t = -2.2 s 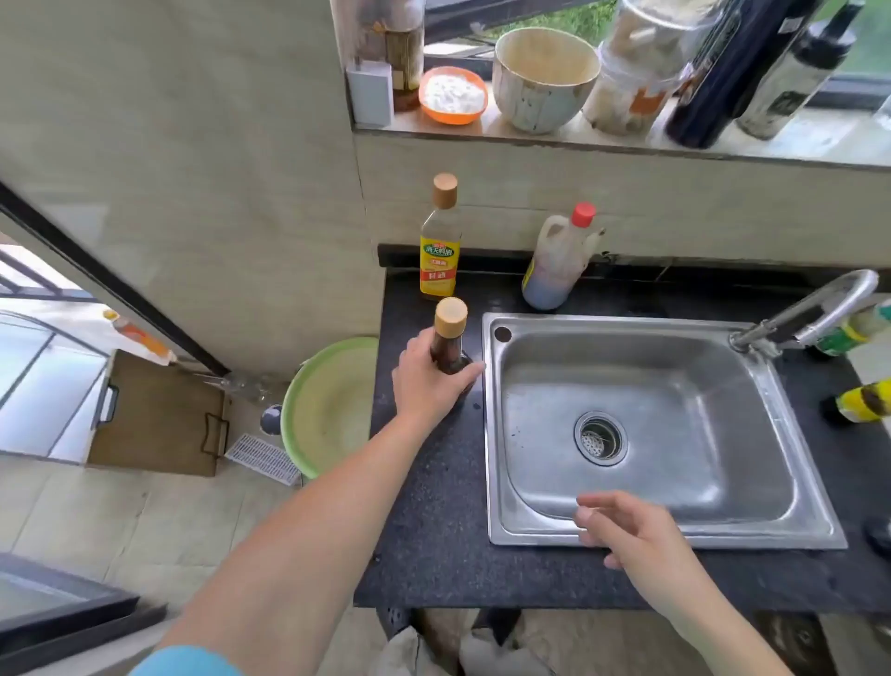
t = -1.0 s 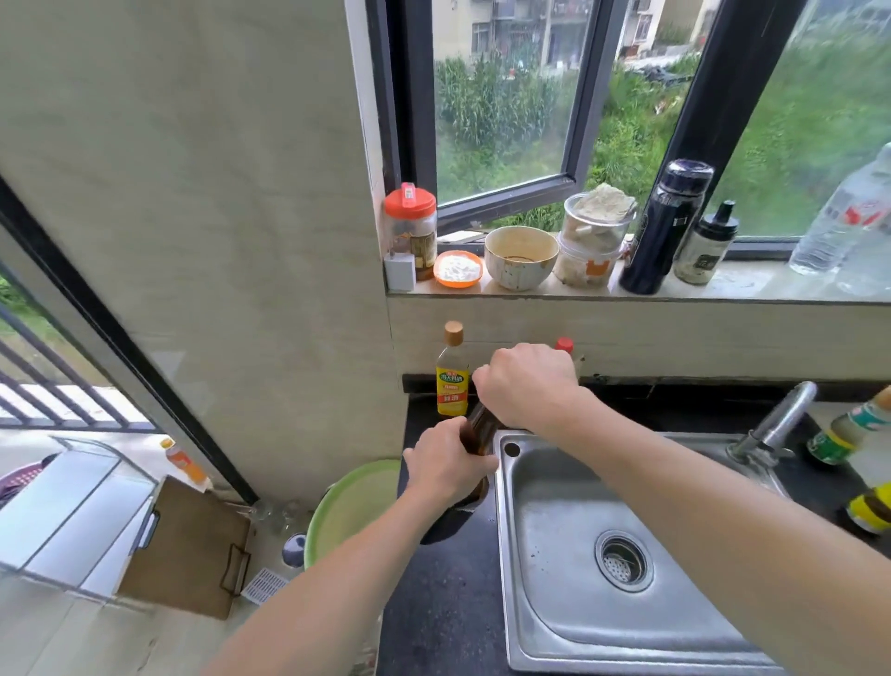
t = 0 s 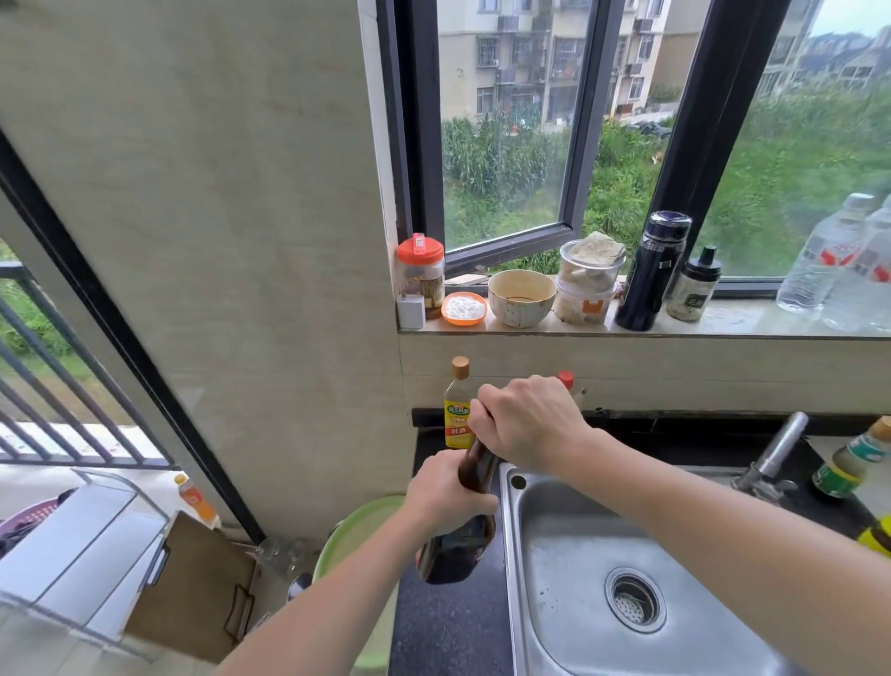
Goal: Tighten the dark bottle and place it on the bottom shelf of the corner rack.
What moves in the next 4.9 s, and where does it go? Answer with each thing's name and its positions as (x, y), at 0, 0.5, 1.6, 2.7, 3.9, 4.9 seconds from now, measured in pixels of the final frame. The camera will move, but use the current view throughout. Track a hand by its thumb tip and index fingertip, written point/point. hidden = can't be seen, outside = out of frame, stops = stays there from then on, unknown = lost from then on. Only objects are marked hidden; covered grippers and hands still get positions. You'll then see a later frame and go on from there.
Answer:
dark soy sauce bottle with tan cap: (466, 505) (483, 509) (513, 522) hidden hidden hidden
left hand: (494, 502)/(477, 494) (507, 517)/(495, 496) (545, 539)/(533, 515) unknown
right hand: (470, 395)/(502, 418) (481, 414)/(513, 429) (534, 427)/(570, 451) unknown

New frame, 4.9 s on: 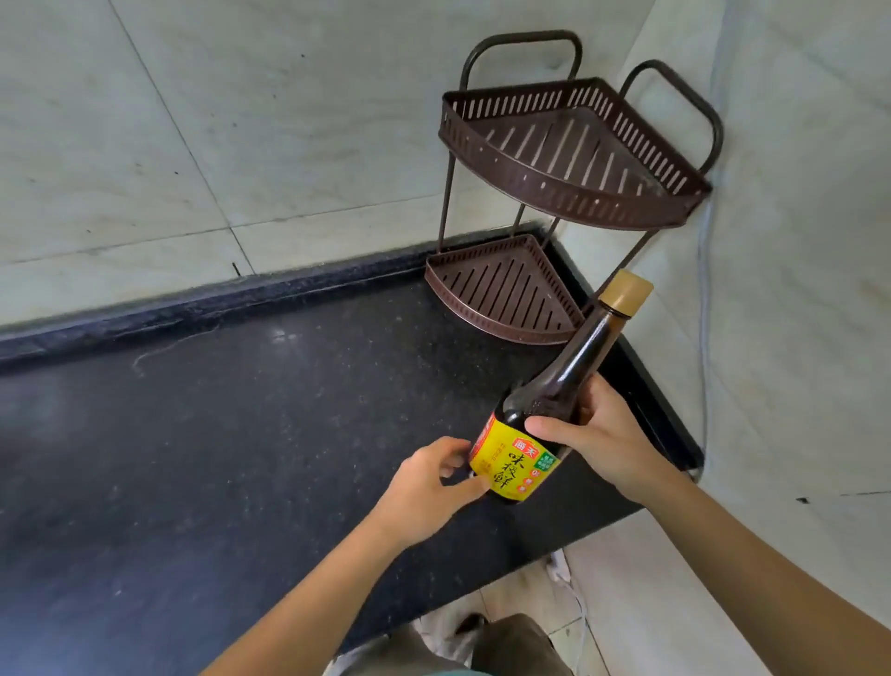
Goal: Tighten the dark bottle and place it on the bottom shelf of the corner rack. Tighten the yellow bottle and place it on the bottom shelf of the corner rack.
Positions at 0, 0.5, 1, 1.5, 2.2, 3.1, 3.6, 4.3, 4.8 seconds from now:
dark soy sauce bottle with tan cap: (546, 404) (533, 291) (521, 254) (520, 248) (531, 235) (541, 241) (541, 241) hidden hidden
left hand: (488, 477)/(476, 442) (456, 499)/(446, 492) (484, 529)/(476, 520) (494, 520)/(487, 509) (490, 519)/(483, 509) (461, 537)/(452, 525) (384, 647)/(380, 633) unknown
right hand: (523, 422)/(540, 377) (520, 326)/(544, 295) (505, 270)/(526, 234) (518, 285)/(540, 255) (508, 263)/(548, 234) (529, 314)/(530, 307) (537, 486)/(522, 472) outside unknown

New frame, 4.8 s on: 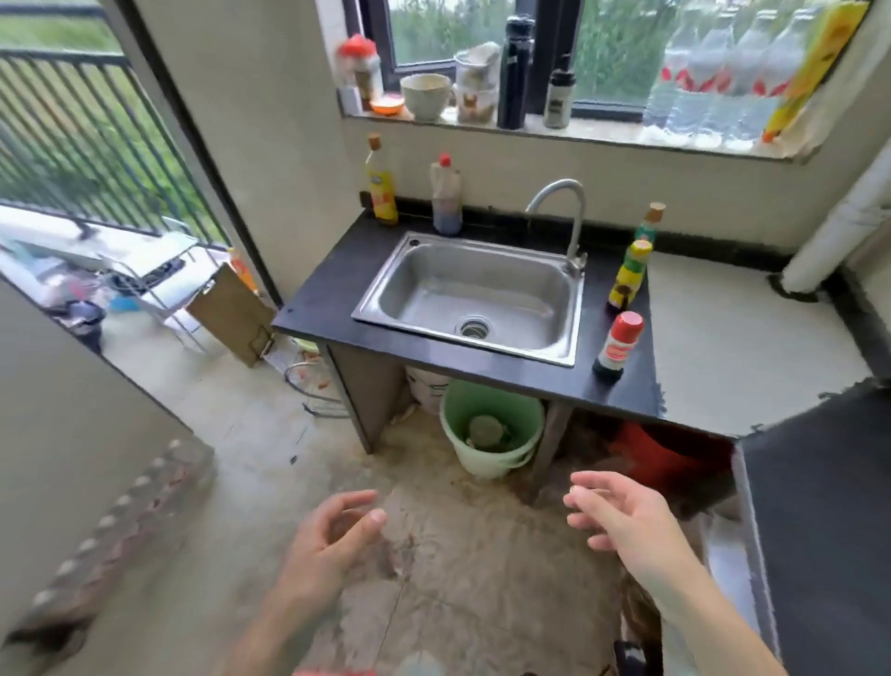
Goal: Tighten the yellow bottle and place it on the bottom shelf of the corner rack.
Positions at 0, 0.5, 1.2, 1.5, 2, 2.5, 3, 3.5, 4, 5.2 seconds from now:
yellow-labelled clear cooking wine bottle: (380, 185) (380, 185) (380, 185) (380, 185) (380, 185) (379, 182) (374, 158) (366, 161) (348, 154) (332, 126)
left hand: (382, 513)/(382, 500) (256, 367)/(254, 360) (247, 231)/(244, 228) (257, 219)/(257, 215) (289, 202)/(292, 202) (327, 195)/(330, 201) (361, 159)/(366, 142) (354, 167)/(358, 149) (342, 163)/(348, 143) (331, 141)/(330, 116)
right hand: (576, 493)/(570, 482) (386, 337)/(386, 335) (338, 227)/(338, 226) (335, 203)/(335, 203) (370, 169)/(392, 162) (366, 168)/(382, 163) (364, 128)/(379, 138) (375, 102)/(383, 118) (351, 90)/(362, 103) (329, 50)/(343, 72)

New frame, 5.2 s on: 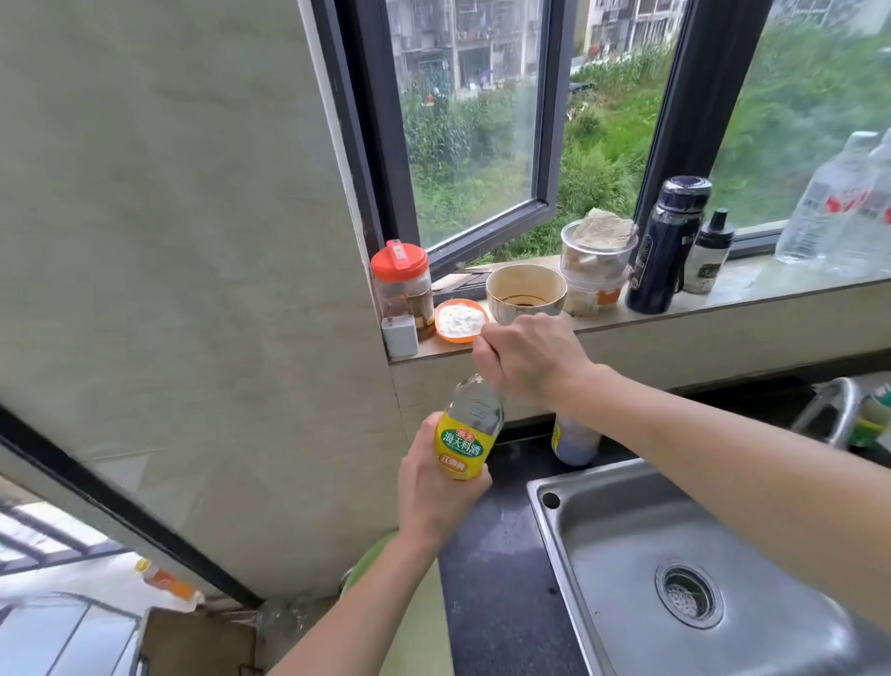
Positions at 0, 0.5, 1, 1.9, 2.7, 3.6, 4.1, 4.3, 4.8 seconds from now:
yellow-labelled clear cooking wine bottle: (465, 438) (481, 460) (509, 461) (554, 524) outside hidden hidden hidden hidden
left hand: (482, 470)/(454, 421) (500, 497)/(483, 442) (517, 496)/(488, 441) (561, 575)/(560, 513) outside outside unknown
right hand: (475, 331)/(498, 355) (487, 369)/(503, 375) (538, 357)/(541, 367) (613, 414)/(630, 455) unknown

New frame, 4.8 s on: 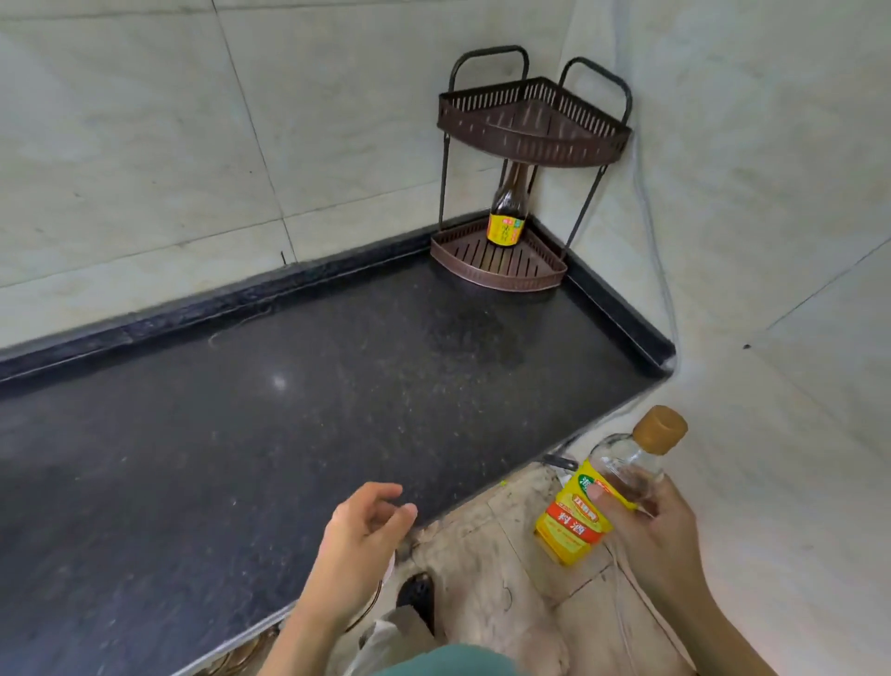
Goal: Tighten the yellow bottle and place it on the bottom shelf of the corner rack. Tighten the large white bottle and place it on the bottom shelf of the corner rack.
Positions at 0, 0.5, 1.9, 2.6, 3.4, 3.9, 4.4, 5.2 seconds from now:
yellow-labelled clear cooking wine bottle: (601, 493) (562, 271) (478, 204) (483, 203) (474, 207) (483, 201) (483, 201) hidden
left hand: (410, 506)/(409, 492) (420, 401)/(415, 398) (527, 403)/(520, 396) (526, 404)/(519, 396) (519, 437)/(510, 430) (513, 424)/(502, 420) (495, 419)/(487, 419) outside
right hand: (594, 489)/(608, 468) (553, 289)/(562, 269) (481, 195)/(482, 196) (477, 204)/(490, 202) (452, 228)/(476, 239) (475, 250)/(480, 253) (573, 322)/(567, 326) (501, 625)/(484, 625)

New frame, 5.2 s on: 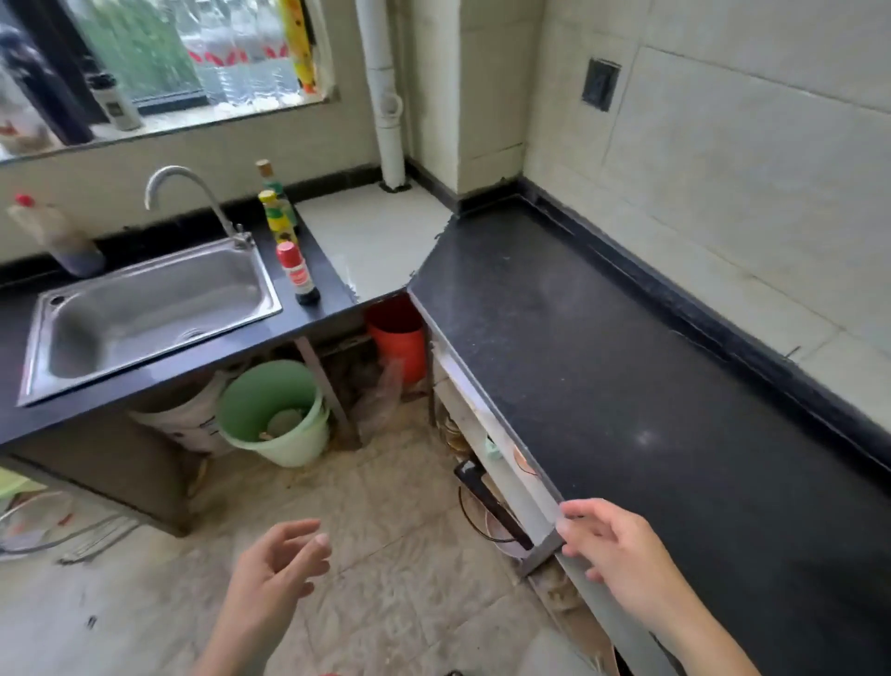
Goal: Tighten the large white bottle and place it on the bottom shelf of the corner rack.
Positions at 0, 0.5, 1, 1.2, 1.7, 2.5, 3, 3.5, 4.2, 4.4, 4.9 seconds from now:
large white plastic jug with red cap: (60, 238) (60, 238) (60, 238) (60, 238) (60, 238) (57, 233) (60, 231) (3, 200) outside (4, 213) outside
left hand: (325, 540)/(327, 531) (146, 491)/(155, 484) outside outside outside outside (18, 250)/(15, 252) outside outside outside outside
right hand: (560, 522)/(555, 510) (328, 379)/(326, 375) (125, 321)/(123, 320) (56, 315)/(56, 314) (34, 275)/(36, 274) outside/(18, 182) (9, 185)/(29, 189) outside outside outside outside

